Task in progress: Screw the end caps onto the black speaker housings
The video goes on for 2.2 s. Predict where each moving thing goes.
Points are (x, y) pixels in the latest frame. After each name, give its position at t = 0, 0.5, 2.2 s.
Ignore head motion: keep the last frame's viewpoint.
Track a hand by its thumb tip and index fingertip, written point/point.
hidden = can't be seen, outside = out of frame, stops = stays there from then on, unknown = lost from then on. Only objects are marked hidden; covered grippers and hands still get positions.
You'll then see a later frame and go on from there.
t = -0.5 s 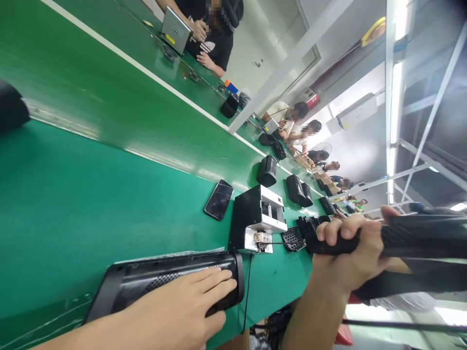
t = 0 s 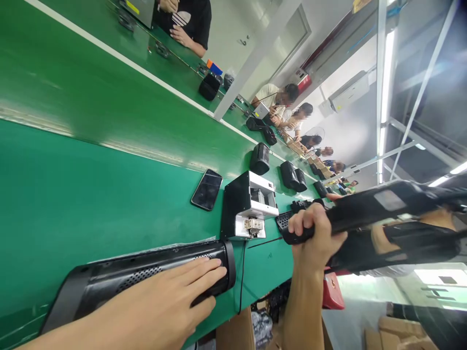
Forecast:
black speaker housing with mesh grille: (142, 287) (172, 276) (156, 278)
left hand: (201, 327)/(211, 304) (209, 329)/(204, 316) (216, 284)/(228, 251)

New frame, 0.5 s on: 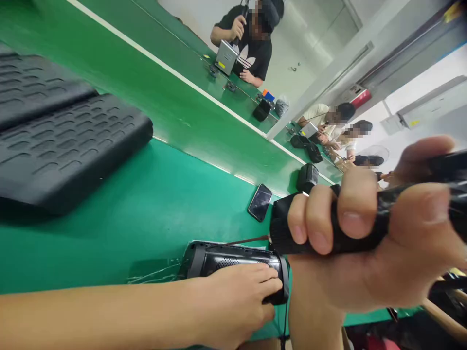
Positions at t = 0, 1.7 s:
black speaker housing with mesh grille: (233, 268) (224, 265)
left hand: (261, 330)/(259, 315) (267, 291)/(282, 263)

